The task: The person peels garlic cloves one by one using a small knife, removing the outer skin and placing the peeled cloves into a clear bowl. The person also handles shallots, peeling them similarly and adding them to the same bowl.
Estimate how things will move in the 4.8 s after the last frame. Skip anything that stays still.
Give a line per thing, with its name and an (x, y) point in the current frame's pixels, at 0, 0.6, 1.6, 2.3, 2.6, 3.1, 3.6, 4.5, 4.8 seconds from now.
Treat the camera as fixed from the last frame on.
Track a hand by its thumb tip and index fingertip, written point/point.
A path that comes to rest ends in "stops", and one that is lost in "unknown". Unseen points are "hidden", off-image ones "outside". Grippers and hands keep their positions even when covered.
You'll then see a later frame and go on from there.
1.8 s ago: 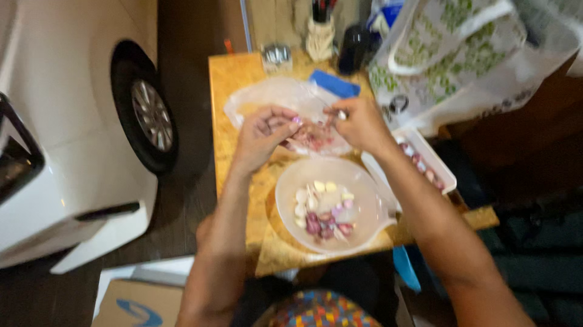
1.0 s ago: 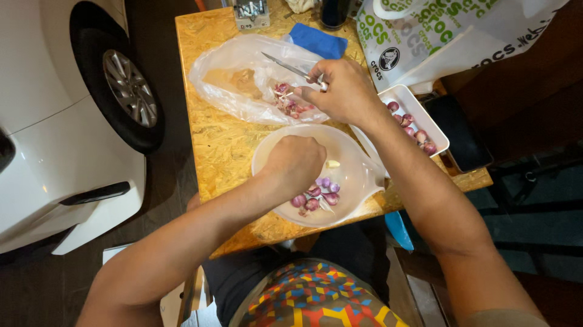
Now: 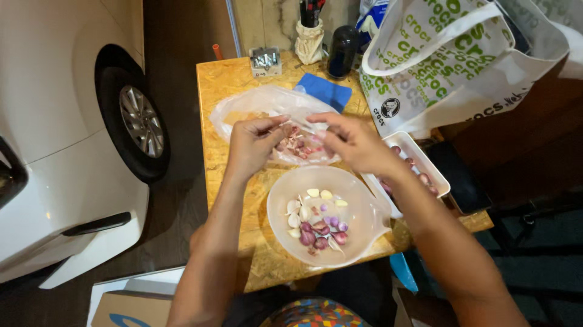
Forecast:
small paring knife: (308, 128) (293, 127) (299, 121) (320, 107) (316, 115) (306, 125) (297, 121) (307, 126) (303, 124)
right hand: (320, 136)/(306, 120) (305, 137)/(291, 118) (316, 127)/(299, 124) (328, 106)/(316, 106) (316, 127)/(312, 120) (305, 133)/(290, 117) (311, 127)/(293, 119) (306, 131)/(292, 116) (303, 132)/(288, 115)

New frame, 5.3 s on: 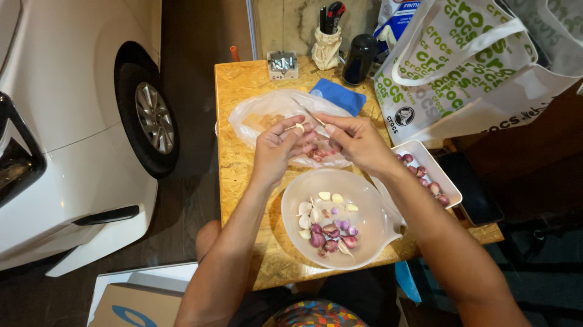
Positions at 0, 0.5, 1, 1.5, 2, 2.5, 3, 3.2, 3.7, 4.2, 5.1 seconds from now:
small paring knife: (318, 121) (316, 111) (320, 120) (326, 122) (340, 132) (312, 132) (307, 134) (306, 130) (311, 129) (330, 123) (309, 127)
slender garlic clove: (299, 127) (345, 186) (341, 190) (338, 193) stops
medium garlic clove: hidden hidden hidden hidden (331, 180) (289, 129) (299, 129) (300, 128) (300, 132) (294, 129) (299, 128)
left hand: (298, 130)/(302, 119) (339, 191)/(344, 181) (317, 209)/(315, 207) (318, 208)/(317, 207) (333, 192)/(337, 178) (293, 131)/(300, 126) (298, 133)/(306, 136) (299, 132)/(308, 134) (289, 126)/(303, 125) (288, 132)/(290, 123) (295, 132)/(296, 126)
right hand: (328, 131)/(316, 118) (325, 130)/(322, 125) (313, 141)/(322, 131) (320, 141)/(325, 141) (334, 143)/(330, 135) (325, 145)/(313, 119) (315, 142)/(303, 123) (316, 139)/(307, 124) (322, 133)/(306, 127) (335, 123)/(338, 141) (320, 133)/(302, 124)

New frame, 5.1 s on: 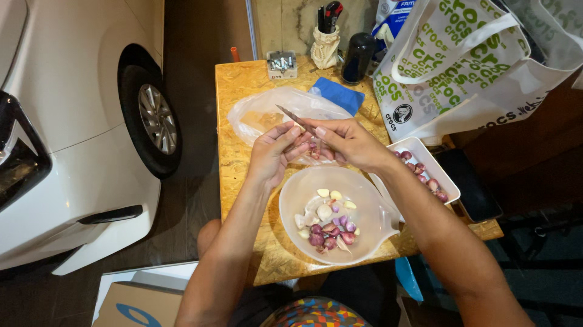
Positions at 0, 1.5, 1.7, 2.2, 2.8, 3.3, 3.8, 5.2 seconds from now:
right hand: (319, 133)/(302, 124) (324, 129)/(309, 125) (328, 124)/(312, 120) (320, 133)/(303, 119) (314, 134)/(302, 117) (320, 126)/(309, 122) (324, 126)/(309, 124) (328, 128)/(316, 115)

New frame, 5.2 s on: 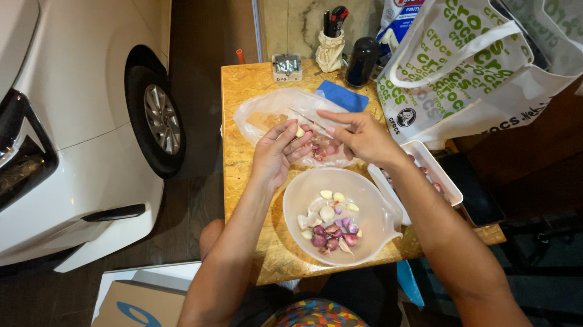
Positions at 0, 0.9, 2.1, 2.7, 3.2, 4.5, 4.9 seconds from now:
small paring knife: (318, 126) (323, 127) (313, 122) (329, 113) (319, 117) (322, 138) (349, 139)
medium garlic clove: (299, 132) (301, 126) (302, 121) (296, 122) (323, 158) (352, 218) (352, 218)
left hand: (291, 128)/(294, 123) (297, 133)/(298, 120) (292, 128)/(295, 119) (287, 124)/(293, 110) (319, 166)/(320, 157) (312, 218)/(309, 216) (310, 155)/(316, 148)
right hand: (332, 130)/(320, 117) (327, 135)/(314, 112) (323, 130)/(309, 119) (339, 119)/(327, 114) (334, 141)/(332, 127) (322, 151)/(334, 141) (327, 160)/(325, 140)

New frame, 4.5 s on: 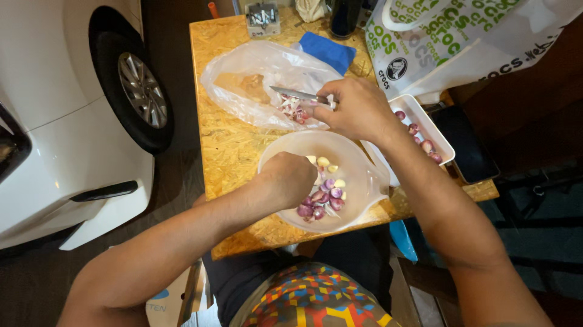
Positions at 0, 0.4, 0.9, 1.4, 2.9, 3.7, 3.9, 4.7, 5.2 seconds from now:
small paring knife: (306, 96) (334, 95) (325, 68) (291, 93) (295, 93) (293, 80) (294, 81) (303, 78) (296, 87)
plump garlic clove: hidden (298, 112) (295, 88) (284, 85) (289, 88) (287, 87) (287, 90) (278, 90) (278, 86)
left hand: (301, 185)/(298, 184) (289, 116)/(297, 107) (289, 101)/(297, 82) (279, 93)/(291, 84) (285, 95)/(297, 99) (274, 87)/(290, 87) (273, 92)/(284, 84) (270, 96)/(277, 86) (270, 92)/(278, 86)
right hand: (306, 111)/(320, 99) (310, 121)/(307, 97) (302, 97)/(302, 86) (306, 107)/(295, 73) (305, 107)/(289, 82) (302, 82)/(287, 79) (305, 80)/(296, 97) (319, 92)/(316, 87) (296, 96)/(279, 78)

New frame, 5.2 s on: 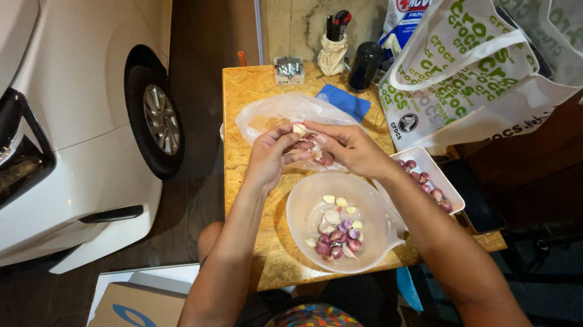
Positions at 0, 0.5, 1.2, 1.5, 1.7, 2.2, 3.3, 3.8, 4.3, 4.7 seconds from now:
small paring knife: (319, 133) (314, 125) (308, 129) (313, 126) (326, 116) (328, 118) (316, 130) (311, 131) (322, 120) (327, 118)
left hand: (293, 134)/(300, 129) (294, 133)/(304, 128) (291, 132)/(301, 128) (297, 130)/(305, 122) (300, 137)/(303, 119) (297, 137)/(297, 125) (302, 138)/(303, 128) (306, 138)/(303, 128) (293, 134)/(297, 125) (296, 136)/(294, 123)
right hand: (318, 140)/(304, 124) (327, 132)/(310, 124) (322, 139)/(309, 124) (328, 134)/(313, 126) (338, 122)/(324, 117) (330, 136)/(324, 128) (328, 134)/(307, 129) (325, 138)/(310, 129) (330, 125)/(318, 120) (326, 133)/(320, 128)

